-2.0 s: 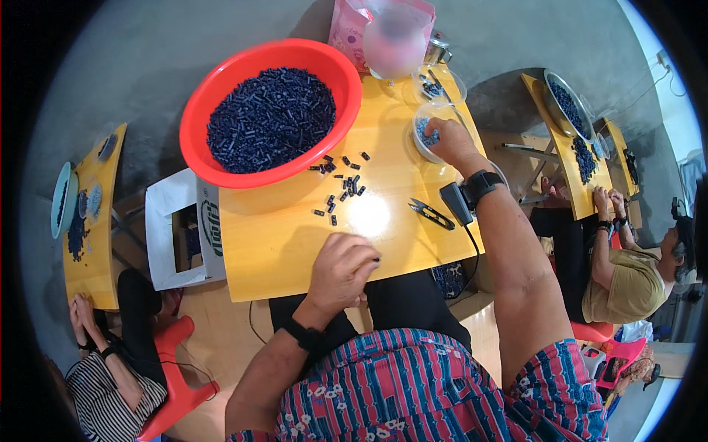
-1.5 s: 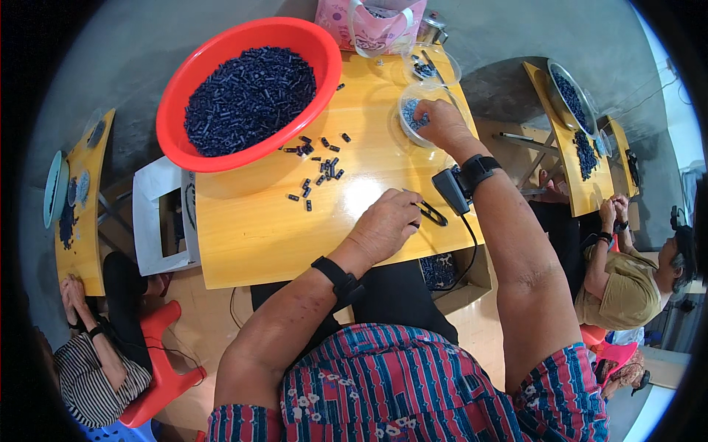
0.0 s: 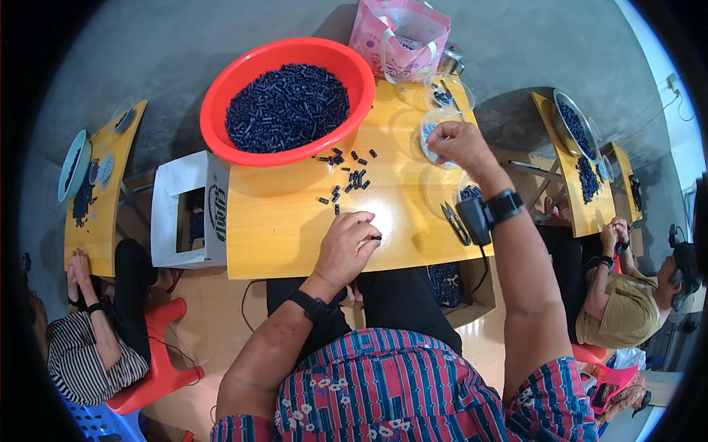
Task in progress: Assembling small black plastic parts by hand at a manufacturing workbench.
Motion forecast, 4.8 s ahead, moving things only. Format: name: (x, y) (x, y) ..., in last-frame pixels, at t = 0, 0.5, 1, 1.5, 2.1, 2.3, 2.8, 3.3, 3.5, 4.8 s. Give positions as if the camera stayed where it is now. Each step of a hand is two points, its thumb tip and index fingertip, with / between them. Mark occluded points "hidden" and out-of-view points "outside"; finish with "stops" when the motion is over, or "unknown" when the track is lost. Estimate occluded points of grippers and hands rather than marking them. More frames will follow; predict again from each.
handful of tiny light blue inserts: (434, 140) (421, 169) (407, 199) stops
small black plastic tube: (376, 238) (390, 223) (388, 223) (379, 219) (362, 253) (362, 253) (363, 252) (360, 244) stops
left hand: (375, 241)/(375, 236) (387, 224)/(388, 222) (388, 228)/(386, 221) (379, 222)/(379, 217) (362, 257)/(361, 251) (362, 258)/(361, 252) (362, 254)/(363, 250) (361, 250)/(358, 244) stops
right hand: (430, 145)/(431, 145) (404, 197)/(401, 196) (415, 214)/(417, 182) (429, 232)/(431, 221) (405, 216)/(407, 209) (395, 203)/(393, 202) (388, 202)/(387, 202) (393, 210)/(391, 211) (393, 210)/(390, 210) (377, 232)/(378, 228)

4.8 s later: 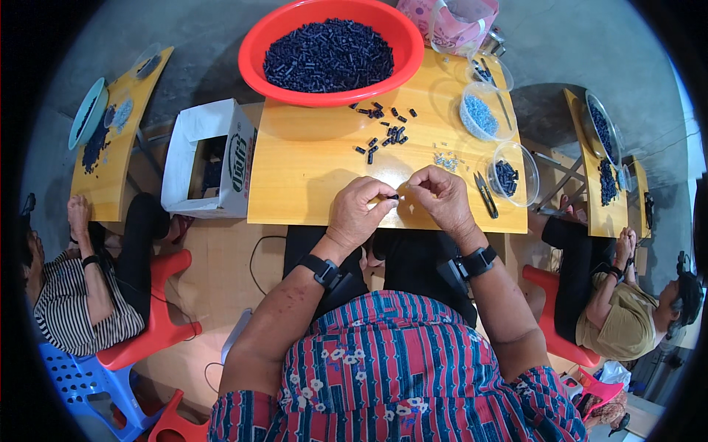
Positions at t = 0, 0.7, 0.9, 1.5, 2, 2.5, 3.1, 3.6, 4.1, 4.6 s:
tiny light blue insert: (404, 185) (417, 176) (404, 185) (400, 193) (400, 194) (401, 191) (401, 190) hidden hidden hidden
right hand: (410, 190)/(410, 186) (416, 184)/(419, 175) (410, 190)/(411, 180) (406, 197)/(402, 182) (404, 197)/(401, 180) (406, 193)/(408, 181) (411, 193)/(411, 183) (406, 196)/(403, 193) stops

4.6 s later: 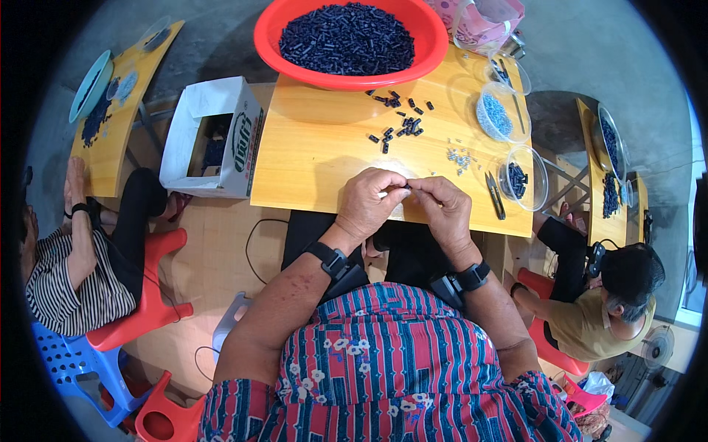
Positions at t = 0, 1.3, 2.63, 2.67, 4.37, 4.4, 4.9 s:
small black plastic tube: (407, 187) (392, 201) (393, 198) (392, 196) (396, 230) stops
small black plastic tube: hidden hidden (411, 143) (411, 144) (407, 242) (405, 243) (413, 232)
left hand: (405, 191)/(402, 185) (389, 206)/(388, 203) (389, 201)/(387, 196) (389, 201)/(386, 196) (398, 239)/(398, 233) stops
right hand: (418, 195)/(412, 184) (424, 156)/(424, 152) (414, 145)/(415, 144) (414, 147)/(416, 147) (407, 253)/(403, 242) (406, 253)/(402, 242) (417, 242)/(412, 234)

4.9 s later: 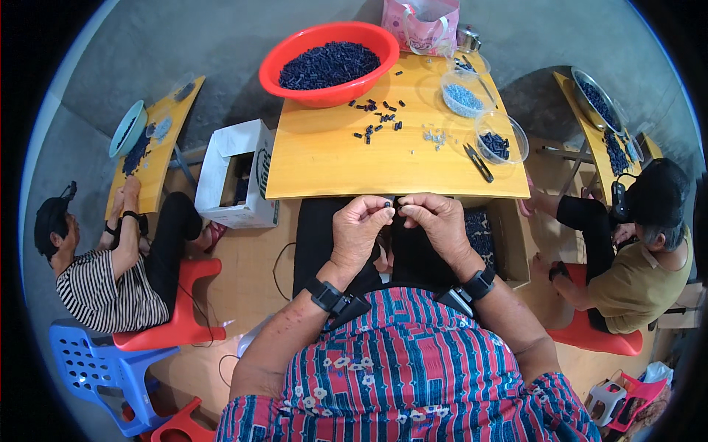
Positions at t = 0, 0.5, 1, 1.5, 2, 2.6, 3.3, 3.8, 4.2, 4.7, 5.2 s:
small black plastic tube: (387, 204) (397, 211) (398, 211) (400, 216) (400, 217) (402, 215) (403, 203) (391, 182) (394, 186) hidden hidden
left hand: (391, 212)/(389, 206) (393, 219)/(394, 211) (394, 219)/(395, 211) (395, 224)/(399, 218) (398, 223)/(401, 217) (397, 221)/(401, 213) (398, 210)/(402, 205) (389, 185)/(388, 181) (390, 190)/(389, 185) (387, 191)/(383, 181) (393, 196)/(388, 189)
right hand: (406, 209)/(401, 204) (405, 208)/(398, 203) (407, 209)/(400, 203) (409, 220)/(406, 208) (409, 224)/(399, 207) (411, 217)/(402, 205) (410, 207)/(401, 196) (398, 190)/(392, 178) (395, 162)/(386, 147) (340, 190)/(338, 157) (343, 204)/(338, 163)

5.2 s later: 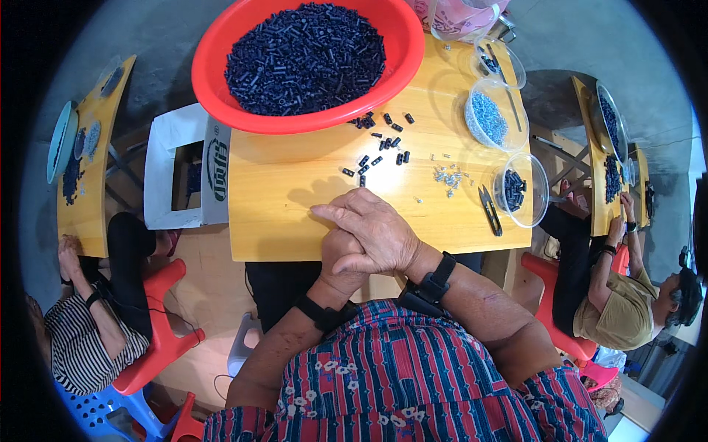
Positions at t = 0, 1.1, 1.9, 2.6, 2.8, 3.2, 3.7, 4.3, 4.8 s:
small black plastic tube: hidden hidden hidden hidden hidden (379, 214) (385, 240) stops
left hand: (388, 245)/(380, 231) (397, 248)/(399, 248) (362, 232)/(363, 229) (364, 236)/(364, 234) (366, 234)/(365, 233) (368, 229)/(361, 210) (380, 246)/(379, 239) (377, 240)/(380, 241) (387, 249)/(386, 243)
right hand: (334, 273)/(320, 209) (399, 256)/(398, 236) (449, 212)/(446, 203) (375, 195)/(364, 183) (378, 202)/(371, 196) (384, 219)/(380, 200) (390, 243)/(384, 225) (390, 248)/(390, 236) (395, 246)/(390, 237)

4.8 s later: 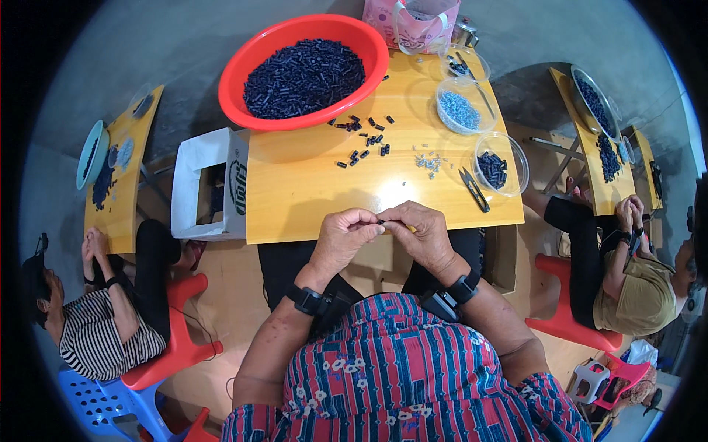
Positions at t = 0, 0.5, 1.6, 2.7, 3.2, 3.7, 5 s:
small black plastic tube: (381, 222) (374, 209) (380, 209) (373, 209) (381, 212) stops
left hand: (381, 229)/(379, 225) (373, 214)/(372, 211) (375, 218)/(374, 212) (370, 215)/(368, 210) (380, 215)/(375, 213) stops
right hand: (387, 225)/(381, 216) (409, 193)/(411, 186) (388, 202)/(383, 202) (383, 220)/(375, 207) (392, 154)/(384, 147) (379, 150)/(375, 149) (387, 151)/(384, 151)

